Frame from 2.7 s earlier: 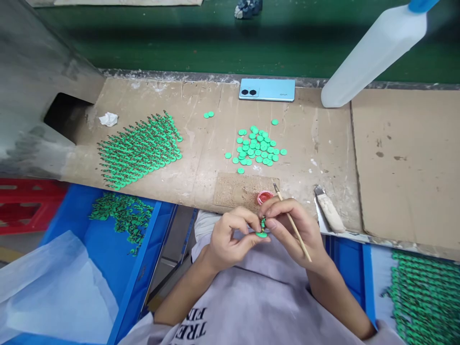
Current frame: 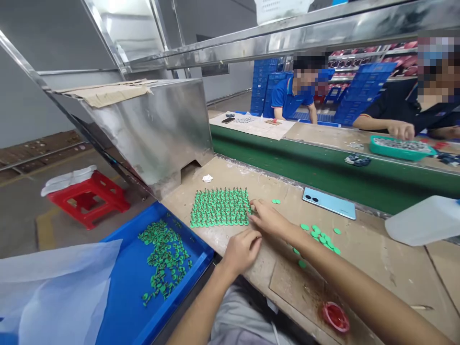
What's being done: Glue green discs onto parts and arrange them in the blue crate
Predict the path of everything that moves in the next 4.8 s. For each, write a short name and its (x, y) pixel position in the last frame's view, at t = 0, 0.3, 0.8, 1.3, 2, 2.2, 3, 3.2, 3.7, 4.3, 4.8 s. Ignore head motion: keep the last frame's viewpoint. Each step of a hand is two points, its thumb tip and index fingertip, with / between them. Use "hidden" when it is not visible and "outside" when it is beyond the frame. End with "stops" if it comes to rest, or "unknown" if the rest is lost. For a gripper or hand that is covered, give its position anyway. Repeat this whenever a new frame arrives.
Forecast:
small parts with green disc bases: (252, 209) (247, 209) outside hidden outside outside outside outside outside hidden hidden
right hand: (252, 215)/(250, 208) (251, 211)/(247, 210) outside unknown

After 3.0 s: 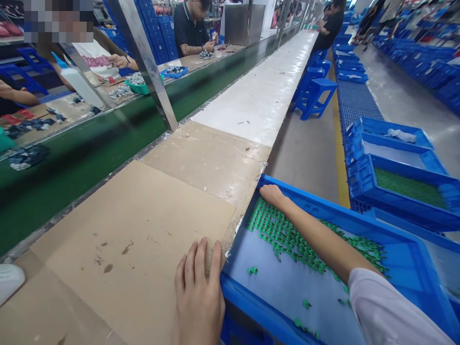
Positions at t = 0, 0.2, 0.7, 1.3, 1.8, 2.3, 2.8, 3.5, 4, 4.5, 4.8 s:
small parts with green disc bases: (252, 271) (252, 271) (254, 271) (254, 226) hidden hidden hidden hidden hidden hidden hidden
left hand: (210, 274)/(218, 245) (209, 274)/(218, 245) (213, 274)/(219, 244) (215, 270)/(218, 246) stops
right hand: (263, 193)/(262, 196) (263, 192)/(263, 196) (260, 281)/(251, 270) (256, 224)/(253, 225) (261, 191)/(257, 192) (262, 191)/(259, 193) (259, 190)/(256, 192) (263, 189)/(262, 190) unknown

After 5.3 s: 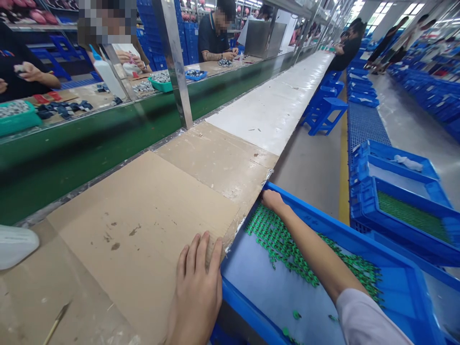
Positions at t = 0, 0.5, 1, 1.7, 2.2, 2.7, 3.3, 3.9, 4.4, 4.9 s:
right hand: (262, 199)/(261, 197) (261, 198)/(262, 198) (262, 200)/(262, 198) (283, 268)/(278, 262) (275, 267)/(272, 263) (273, 266)/(268, 260) (267, 253)/(262, 254) (259, 205)/(254, 205) (258, 203)/(253, 201) (260, 203)/(258, 201)

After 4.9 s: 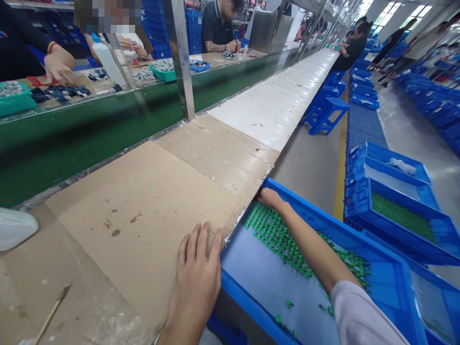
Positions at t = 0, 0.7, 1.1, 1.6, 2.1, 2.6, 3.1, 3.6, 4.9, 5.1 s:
right hand: (258, 198)/(257, 197) (258, 200)/(259, 201) (256, 203)/(256, 205) (257, 201)/(258, 200) (258, 200)/(258, 199) (259, 201)/(258, 200) (257, 203)/(257, 204) (256, 203)/(257, 203) (254, 207)/(255, 208) (253, 212)/(251, 211)

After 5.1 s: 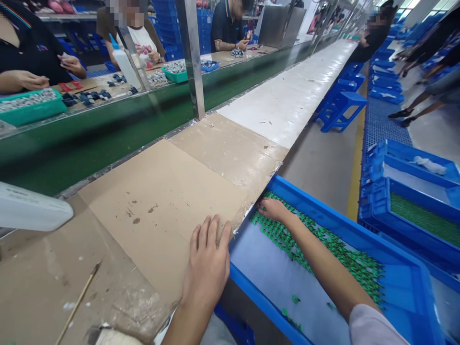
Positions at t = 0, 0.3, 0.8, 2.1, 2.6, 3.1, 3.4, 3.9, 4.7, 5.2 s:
right hand: (260, 208)/(258, 207) (258, 210)/(256, 209) (257, 208)/(256, 209) (260, 206)/(260, 207) (258, 209)/(257, 208) (254, 216)/(251, 215) (252, 214)/(252, 214) (256, 211)/(253, 211) (255, 211)/(253, 212) (261, 211)/(259, 209)

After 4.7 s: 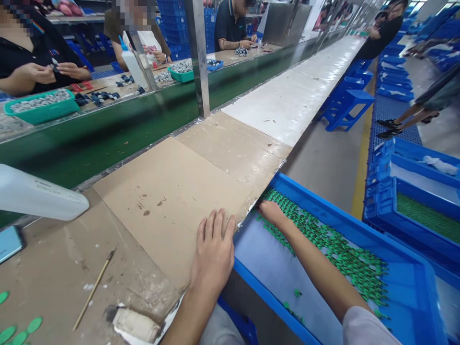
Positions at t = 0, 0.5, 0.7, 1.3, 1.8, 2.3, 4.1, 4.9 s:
right hand: (258, 208)/(256, 209) (264, 207)/(262, 206) (262, 220)/(259, 215) (251, 218)/(250, 218) (253, 215)/(251, 214) (251, 216)/(249, 213) (281, 195)/(277, 195) (247, 223)/(246, 225)

